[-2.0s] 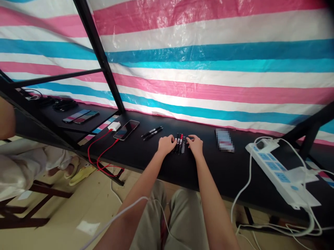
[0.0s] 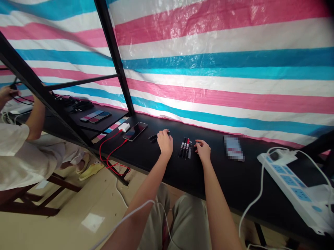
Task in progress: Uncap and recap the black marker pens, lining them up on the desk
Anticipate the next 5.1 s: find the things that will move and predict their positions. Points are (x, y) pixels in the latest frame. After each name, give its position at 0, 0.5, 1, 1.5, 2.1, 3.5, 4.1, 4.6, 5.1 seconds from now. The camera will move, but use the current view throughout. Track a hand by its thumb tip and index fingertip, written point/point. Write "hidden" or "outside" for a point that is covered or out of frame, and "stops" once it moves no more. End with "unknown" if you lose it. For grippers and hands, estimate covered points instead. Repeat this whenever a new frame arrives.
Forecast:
black marker pen: (158, 138) (161, 136) (168, 138) (184, 139) (185, 139) (179, 146) stops
left hand: (171, 136)/(169, 133) (168, 138)/(166, 136) (167, 137)/(167, 134) (183, 140)/(186, 138) (184, 141)/(186, 137) (181, 143)/(177, 145) stops
right hand: (197, 144)/(195, 141) (197, 144)/(194, 142) (197, 144)/(194, 142) (197, 137)/(193, 134) (199, 137)/(196, 134) (194, 143)/(195, 141) stops

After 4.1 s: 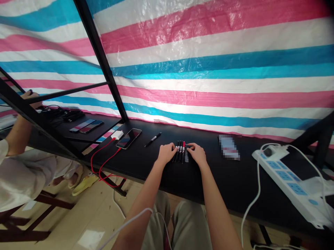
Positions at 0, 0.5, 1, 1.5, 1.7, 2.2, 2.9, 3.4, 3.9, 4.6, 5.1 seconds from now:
black marker pen: (153, 140) (153, 140) (153, 140) (153, 140) (155, 138) (173, 139) (178, 142) (174, 143) (168, 144) (173, 152) (173, 151)
thin gray pen refill: hidden hidden hidden hidden hidden hidden hidden (194, 140) (201, 153) (188, 153) (189, 152)
left hand: (178, 147)/(174, 150) (178, 147)/(174, 149) (178, 146)/(175, 149) (161, 142)/(159, 135) (158, 140)/(156, 137) (172, 141)/(170, 140) (175, 144)/(177, 142) (174, 143)/(175, 142) (170, 144)/(168, 147) (174, 147)/(172, 149) (172, 145)/(171, 148)
right hand: (188, 149)/(188, 146) (189, 148)/(188, 146) (189, 148)/(188, 146) (190, 148)/(188, 145) (191, 147)/(189, 144) (187, 142)/(185, 140) (192, 140)/(188, 139) (204, 139)/(203, 139) (202, 141)/(200, 142) (190, 150)/(188, 145) (192, 146)/(192, 141)

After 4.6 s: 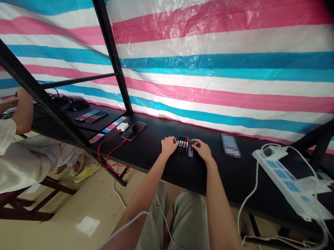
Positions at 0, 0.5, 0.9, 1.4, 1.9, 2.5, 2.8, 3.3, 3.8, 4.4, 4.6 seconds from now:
black marker pen: (178, 146) (178, 145) (179, 145) (179, 145) (179, 145) (177, 143) (176, 140) (182, 136) (182, 138) stops
thin gray pen refill: (192, 148) (193, 147) (192, 148) (192, 148) (192, 148) (192, 148) (192, 148) (202, 145) (200, 136) stops
left hand: (178, 141)/(175, 143) (176, 140)/(175, 143) (179, 141)/(175, 143) (177, 140)/(175, 142) (170, 137)/(170, 139) (175, 142)/(173, 141) (175, 140)/(173, 140) (179, 138)/(179, 137) (181, 140)/(181, 138) stops
right hand: (193, 145)/(192, 141) (196, 141)/(196, 137) (195, 142)/(195, 138) (195, 143)/(194, 139) (199, 142)/(199, 144) (195, 143)/(196, 145) (196, 145)/(197, 145) (203, 140)/(202, 142) (208, 135)/(205, 136) stops

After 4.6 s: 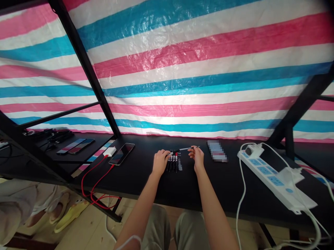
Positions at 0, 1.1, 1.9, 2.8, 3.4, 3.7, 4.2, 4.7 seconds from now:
black marker pen: (171, 153) (150, 154) stops
black marker pen: (170, 162) (170, 162) (164, 151) (170, 153) (171, 153) (171, 154) (158, 152) (155, 153)
thin gray pen refill: hidden (181, 162) (188, 157) (187, 148) (187, 148) (187, 148) hidden hidden
left hand: (170, 155)/(171, 154) (166, 154)/(164, 154) (166, 152)/(165, 152) (170, 154)/(170, 154) (171, 155)/(171, 154) (172, 155)/(172, 155) (159, 152)/(158, 152) (156, 154)/(155, 153)
right hand: (194, 147)/(192, 147) (181, 158)/(184, 158) (188, 157)/(189, 158) (194, 145)/(192, 146) (194, 145)/(193, 147) (188, 146)/(186, 147) (182, 153)/(180, 150) (181, 154)/(178, 155)

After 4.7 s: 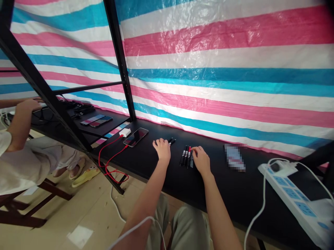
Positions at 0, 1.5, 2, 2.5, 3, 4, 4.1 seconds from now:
black marker pen: (183, 156) (184, 154) (179, 149) (182, 145) (184, 148) stops
thin gray pen refill: (192, 159) (194, 159) (196, 157) (195, 154) (204, 147) stops
left hand: (169, 144)/(168, 144) (183, 153)/(180, 150) (179, 152)/(177, 152) (181, 148)/(180, 147) (183, 149)/(183, 149) stops
right hand: (195, 151)/(191, 151) (194, 153)/(195, 156) (198, 155)/(198, 156) (194, 152)/(193, 155) (211, 147)/(206, 146) stops

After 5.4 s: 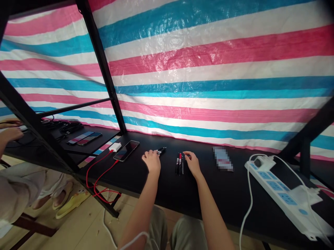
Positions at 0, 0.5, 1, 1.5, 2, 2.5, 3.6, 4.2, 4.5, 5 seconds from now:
black marker pen: (177, 164) (177, 164) (177, 164) (175, 163) (171, 156) (173, 155) (173, 154) (161, 154) stops
thin gray pen refill: (183, 166) (183, 166) (183, 166) (185, 164) (187, 161) (191, 151) hidden hidden hidden hidden
left hand: (158, 154)/(157, 154) (158, 154)/(157, 154) (172, 156)/(169, 158) (176, 163)/(172, 163) (171, 158)/(170, 159) (173, 157)/(173, 156) (172, 156)/(172, 156) (158, 155)/(159, 156) (158, 156)/(158, 156) (162, 155)/(160, 154)
right hand: (186, 156)/(183, 153) (187, 156)/(183, 154) (182, 160)/(184, 162) (188, 162)/(188, 162) (189, 155)/(188, 159) (196, 150)/(194, 150) (182, 155)/(182, 150) (184, 156)/(181, 154) (184, 156)/(181, 155) (183, 161)/(184, 160)

